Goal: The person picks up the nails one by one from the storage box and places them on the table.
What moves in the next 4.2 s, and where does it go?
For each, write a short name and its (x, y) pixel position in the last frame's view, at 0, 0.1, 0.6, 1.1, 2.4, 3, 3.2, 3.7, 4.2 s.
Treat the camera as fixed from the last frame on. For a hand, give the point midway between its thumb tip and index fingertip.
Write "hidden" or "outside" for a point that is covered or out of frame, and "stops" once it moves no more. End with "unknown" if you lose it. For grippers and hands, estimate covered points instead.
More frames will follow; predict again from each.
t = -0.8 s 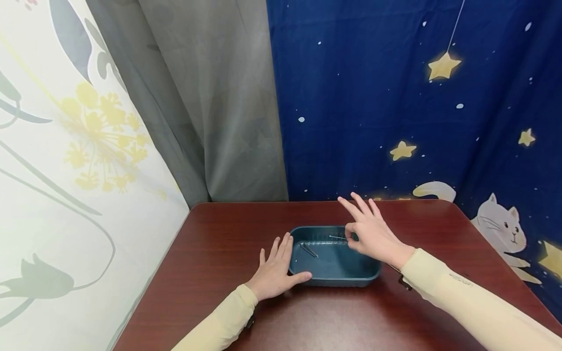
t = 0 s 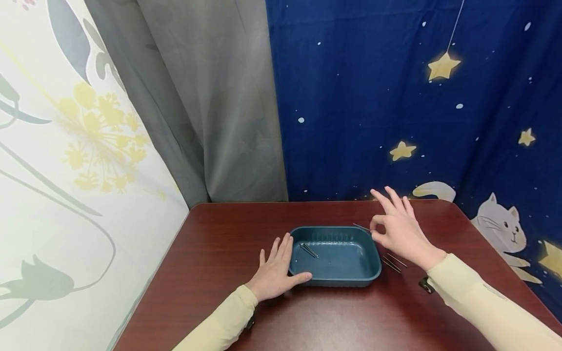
thin metal nail: (363, 227) (365, 227) (382, 231) (389, 238) (398, 252) (399, 253) (400, 253) (407, 257) (407, 257)
right hand: (369, 233) (373, 233) (388, 238) (397, 247) (406, 260) (406, 261) (407, 261) (402, 254) (378, 238)

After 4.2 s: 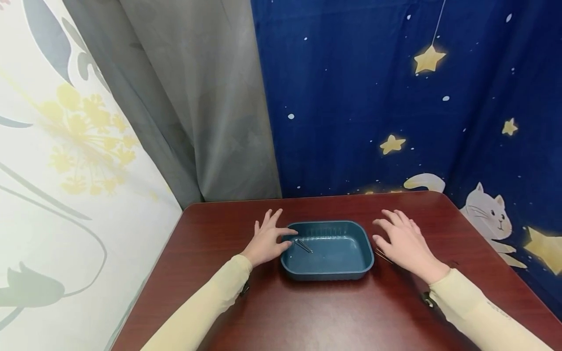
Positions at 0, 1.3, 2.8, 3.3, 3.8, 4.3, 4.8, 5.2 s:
thin metal nail: (305, 246) (304, 245) (302, 243) (294, 237) (274, 234) (255, 240) (246, 249) (247, 249)
left hand: (289, 239) (289, 244) (286, 245) (281, 241) (263, 241) (244, 248) (236, 254) (235, 255)
right hand: (370, 232) (350, 240) stops

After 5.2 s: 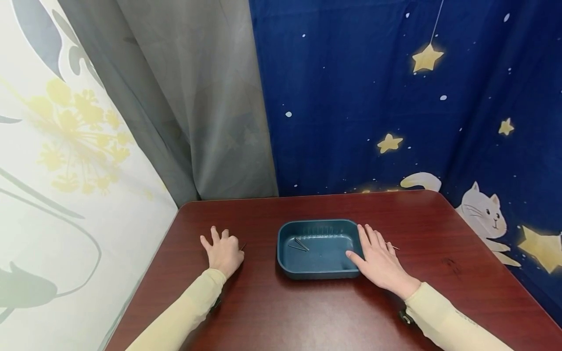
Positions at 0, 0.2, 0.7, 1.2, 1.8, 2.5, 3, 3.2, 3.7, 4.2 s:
thin metal nail: (299, 248) (299, 248) (299, 248) (299, 248) hidden hidden hidden hidden (311, 250) (313, 248)
left hand: (232, 254) (232, 255) (233, 254) (258, 231) (294, 239) (297, 248) (300, 252) stops

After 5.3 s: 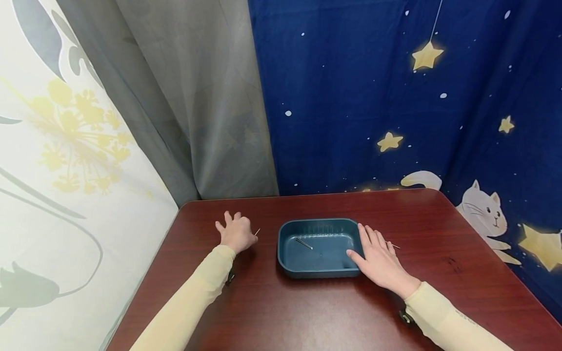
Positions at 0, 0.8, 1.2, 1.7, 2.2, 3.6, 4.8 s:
thin metal nail: (256, 232) (251, 244) (251, 246) hidden hidden (249, 247) (249, 247)
left hand: (248, 240) (243, 251) (241, 252) (246, 242) (273, 232) (293, 241) (293, 246)

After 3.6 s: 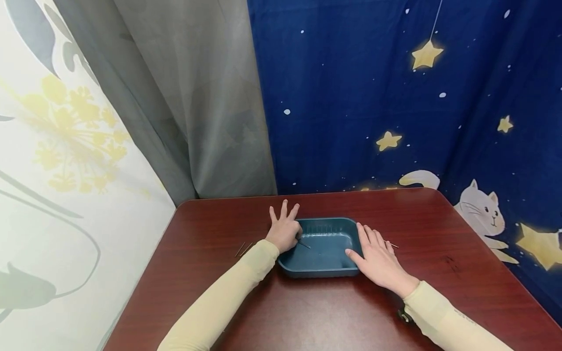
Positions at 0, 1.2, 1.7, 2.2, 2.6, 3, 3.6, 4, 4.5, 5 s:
thin metal nail: (304, 244) (304, 240) (302, 230) (279, 221) (262, 231) (254, 244) stops
left hand: (292, 240) (292, 246) (288, 233) (266, 227) (250, 240) (242, 252) (241, 257) (242, 250) (261, 229) (287, 234)

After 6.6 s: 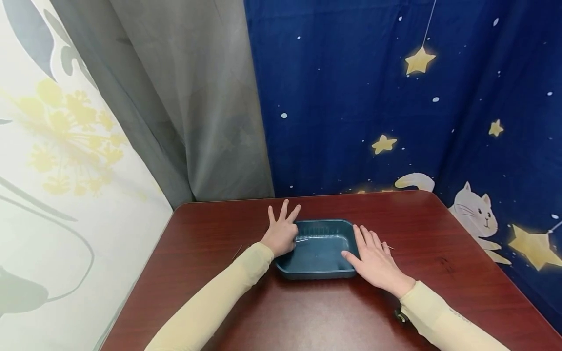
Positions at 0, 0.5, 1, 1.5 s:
thin metal nail: (302, 239) (294, 233) (277, 225) hidden
left hand: (288, 244) (281, 240) (263, 234) unknown

